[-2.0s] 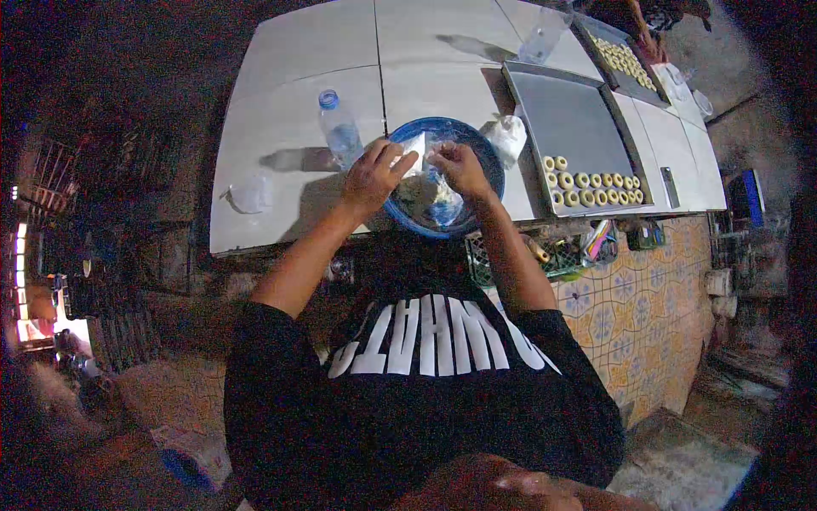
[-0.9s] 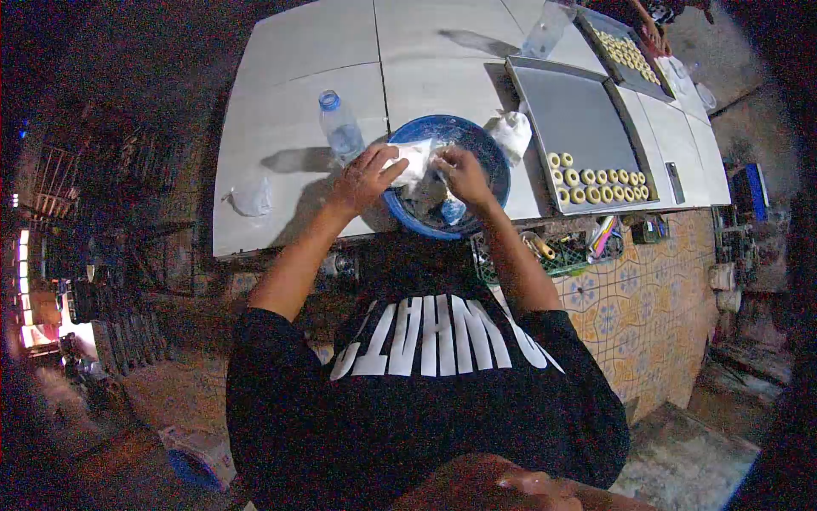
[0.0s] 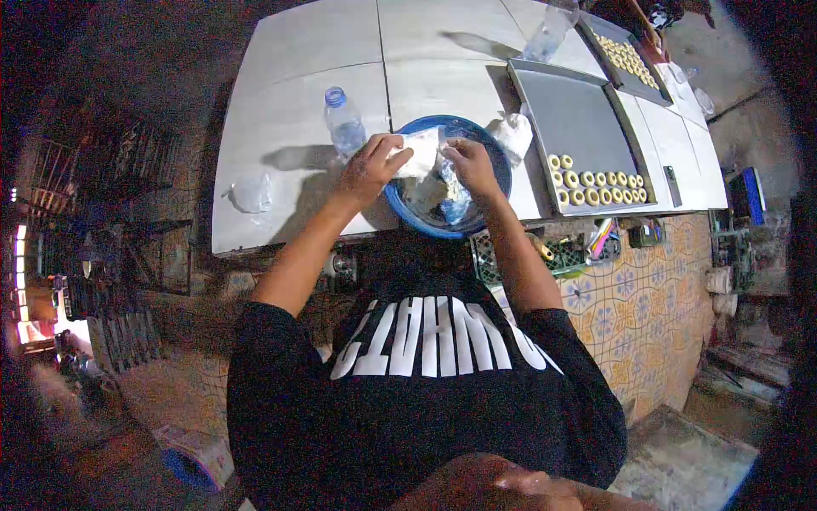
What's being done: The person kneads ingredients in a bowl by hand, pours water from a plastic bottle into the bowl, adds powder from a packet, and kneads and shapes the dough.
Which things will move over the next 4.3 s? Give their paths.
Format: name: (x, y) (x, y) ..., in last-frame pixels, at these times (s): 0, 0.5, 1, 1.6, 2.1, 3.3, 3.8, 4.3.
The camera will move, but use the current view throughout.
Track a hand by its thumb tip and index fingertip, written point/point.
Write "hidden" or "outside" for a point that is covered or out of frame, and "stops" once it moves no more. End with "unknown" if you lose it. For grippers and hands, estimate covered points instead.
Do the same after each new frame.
small plastic bag of white powder: (417, 152) (413, 155) (392, 164) (357, 190) (352, 198) stops
blue plastic mixing bowl: (448, 176) (448, 176) (448, 176) (448, 176) (448, 176) (464, 171) (470, 179) (468, 185)
lump of pale dough: (424, 193) (424, 193) (424, 193) (424, 193) (424, 193) (435, 178) (442, 182) (443, 185)
left hand: (393, 167)/(409, 151) (382, 169)/(406, 146) (388, 176)/(392, 145) (353, 192)/(346, 184) (354, 195)/(337, 183) (406, 172)/(392, 149) (410, 165)/(407, 138) (413, 164)/(413, 137)
right hand: (443, 151)/(442, 148) (442, 151)/(438, 151) (429, 133)/(417, 139) (390, 154)/(387, 160) (445, 191)/(437, 169) (457, 199)/(445, 177) (467, 204)/(451, 185) (444, 201)/(427, 175)

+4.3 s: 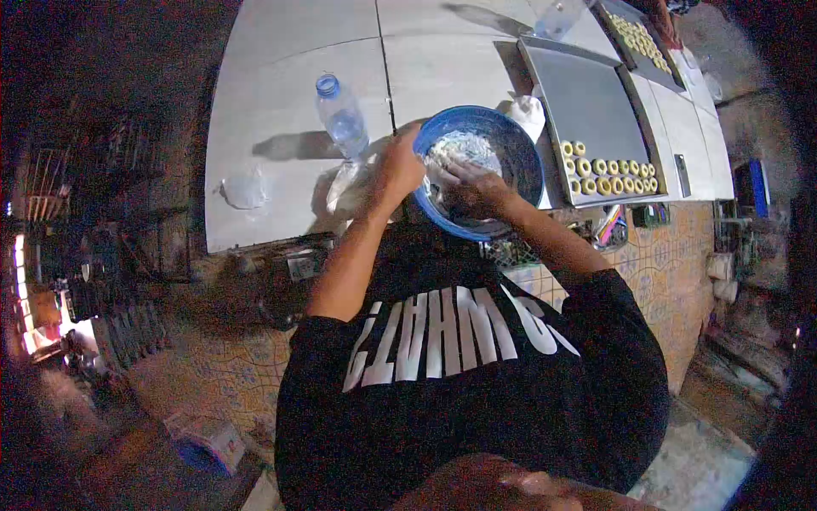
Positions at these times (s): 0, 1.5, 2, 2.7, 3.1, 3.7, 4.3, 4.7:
blue plastic mixing bowl: (476, 172) (479, 178) (477, 183) (470, 181) (469, 182) (468, 178) (467, 175) (466, 159)
lump of pale dough: (451, 176) (457, 179) (464, 165) (450, 173) (459, 214) (444, 168) (449, 191) (442, 147)
left hand: (418, 153)/(418, 123) (422, 154)/(425, 125) (425, 154)/(425, 130) (418, 145)/(422, 123) (415, 148)/(421, 123) (420, 145)/(423, 121) (416, 145)/(416, 116) (411, 137)/(418, 110)
right hand: (451, 192)/(433, 164) (474, 219)/(456, 198) (458, 180)/(461, 170) (438, 193)/(442, 159) (478, 223)/(472, 217) (438, 159)/(436, 149) (463, 207)/(468, 202) (437, 127)/(448, 150)

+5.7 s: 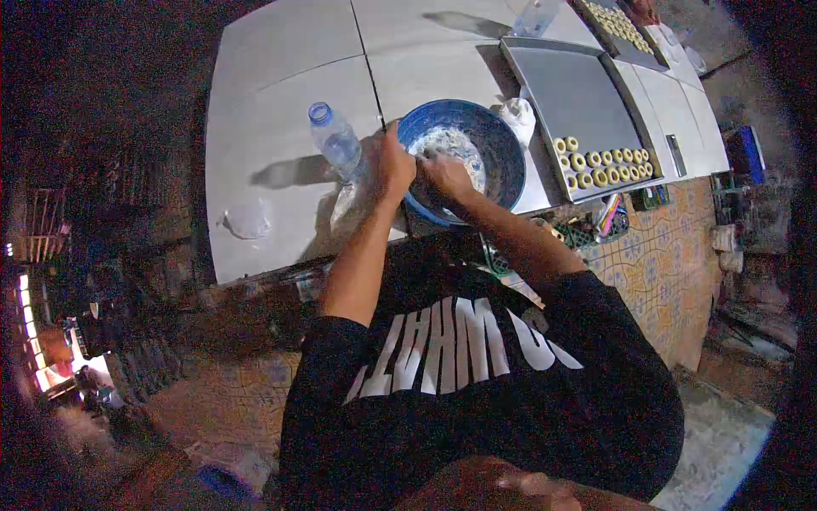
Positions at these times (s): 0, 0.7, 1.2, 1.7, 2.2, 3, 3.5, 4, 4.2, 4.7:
blue plastic mixing bowl: (458, 162) (460, 166) (460, 166) (459, 166) (459, 165) (456, 180) stops
lump of pale dough: (433, 170) (450, 202) (432, 154) (440, 192) (432, 149) (425, 169) (436, 162) (446, 186) (442, 172) (427, 161)
left hand: (401, 147)/(397, 119) (400, 148)/(396, 119) (402, 148)/(402, 123) (400, 148)/(398, 123) (400, 150)/(399, 126) (398, 179)/(387, 141) (400, 181)/(387, 145) (395, 176)/(383, 141) stops
right hand: (428, 166)/(422, 156) (460, 212)/(449, 196) (425, 148)/(428, 136) (449, 200)/(440, 189) (429, 146)/(439, 136) (429, 187)/(408, 168) (430, 158)/(431, 145) (453, 204)/(444, 172) (435, 179)/(426, 156) (422, 161)/(420, 145)

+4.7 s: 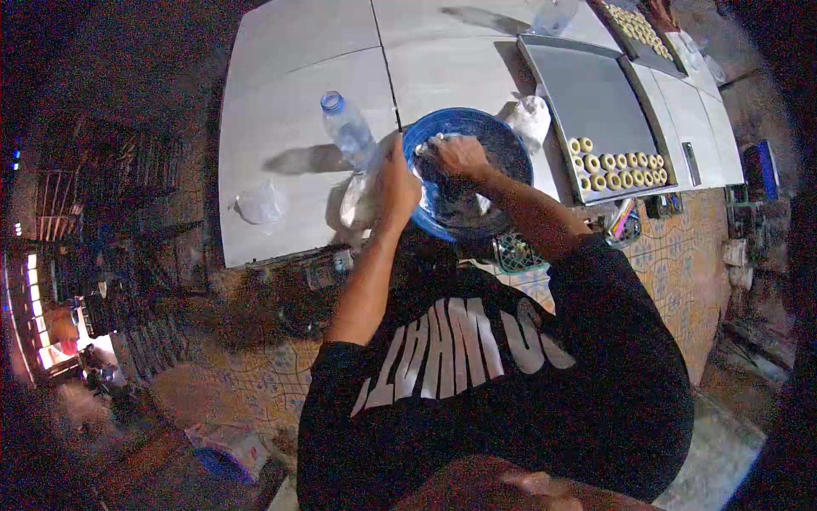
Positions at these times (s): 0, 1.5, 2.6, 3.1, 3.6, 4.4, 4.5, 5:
lump of pale dough: (440, 155) (429, 160) (442, 151) (453, 197) (460, 166) (430, 173) (427, 167) (438, 185)
right hand: (435, 154)/(433, 139) (429, 162)/(429, 148) (443, 157)/(440, 150) (458, 206)/(442, 191) (458, 169)/(464, 132) (428, 183)/(417, 159) (423, 177)/(415, 156) (447, 195)/(428, 173)

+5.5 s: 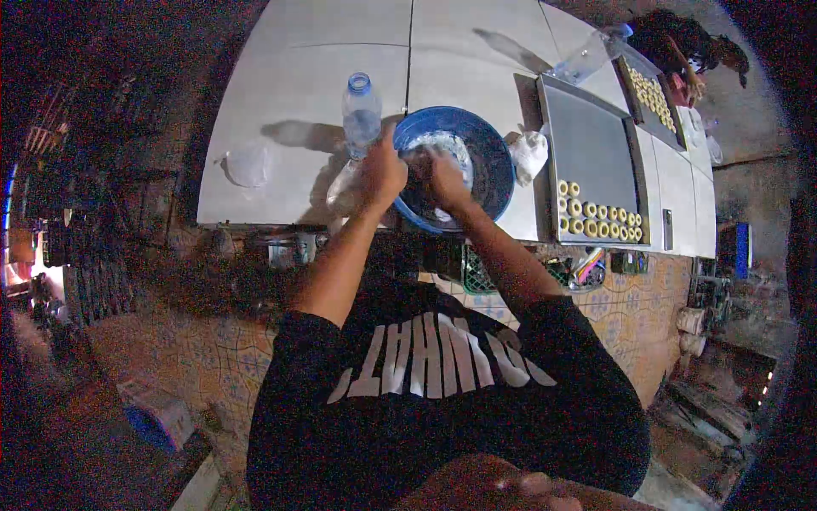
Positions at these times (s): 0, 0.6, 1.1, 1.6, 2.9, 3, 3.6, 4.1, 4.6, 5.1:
lump of pale dough: (429, 166) (455, 168) (453, 180) (457, 177) (441, 180) (434, 175) (451, 196) (448, 194) (441, 197) (443, 187)
left hand: (398, 155)/(392, 125) (398, 160)/(395, 126) (399, 156)/(396, 123) (403, 160)/(397, 125) (404, 154)/(400, 123) (404, 158)/(401, 127) (407, 156)/(408, 122) (398, 161)/(395, 128) (399, 173)/(393, 137) (398, 168)/(391, 136)
right hand: (422, 169)/(423, 149) (440, 161)/(440, 165) (454, 181)/(458, 168) (458, 171)/(463, 171) (440, 195)/(421, 171) (421, 188)/(411, 163) (456, 197)/(455, 190) (459, 172)/(451, 159) (450, 216)/(433, 183) (430, 187)/(433, 161)

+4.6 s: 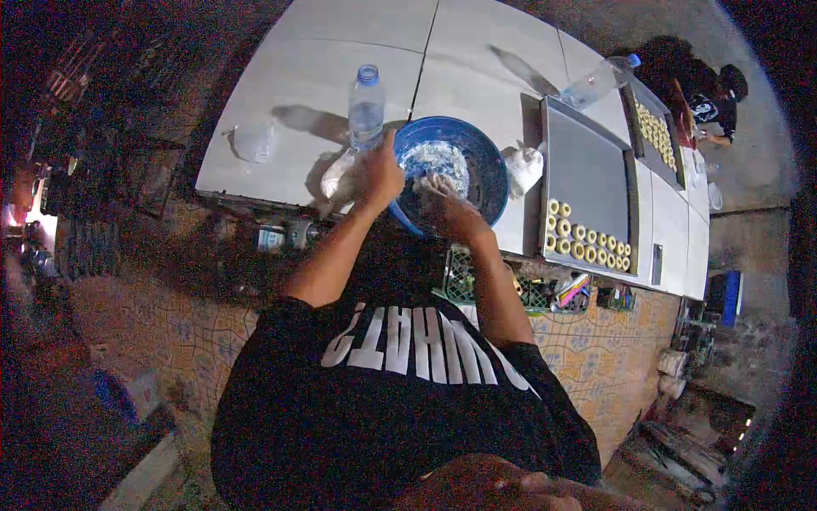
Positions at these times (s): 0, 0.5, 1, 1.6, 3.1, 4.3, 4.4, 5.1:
left hand: (394, 166)/(393, 131) (394, 163)/(392, 132) (394, 163)/(392, 132) (395, 162)/(396, 132) (398, 165)/(399, 134) (407, 160)/(406, 127) (404, 164)/(403, 131) (350, 179)/(334, 155)
right hand: (437, 214)/(425, 181) (422, 186)/(429, 162) (461, 190)/(469, 162) (423, 191)/(423, 170) (418, 174)/(424, 161) (445, 175)/(450, 162) (437, 182)/(443, 159) (442, 180)/(438, 170)

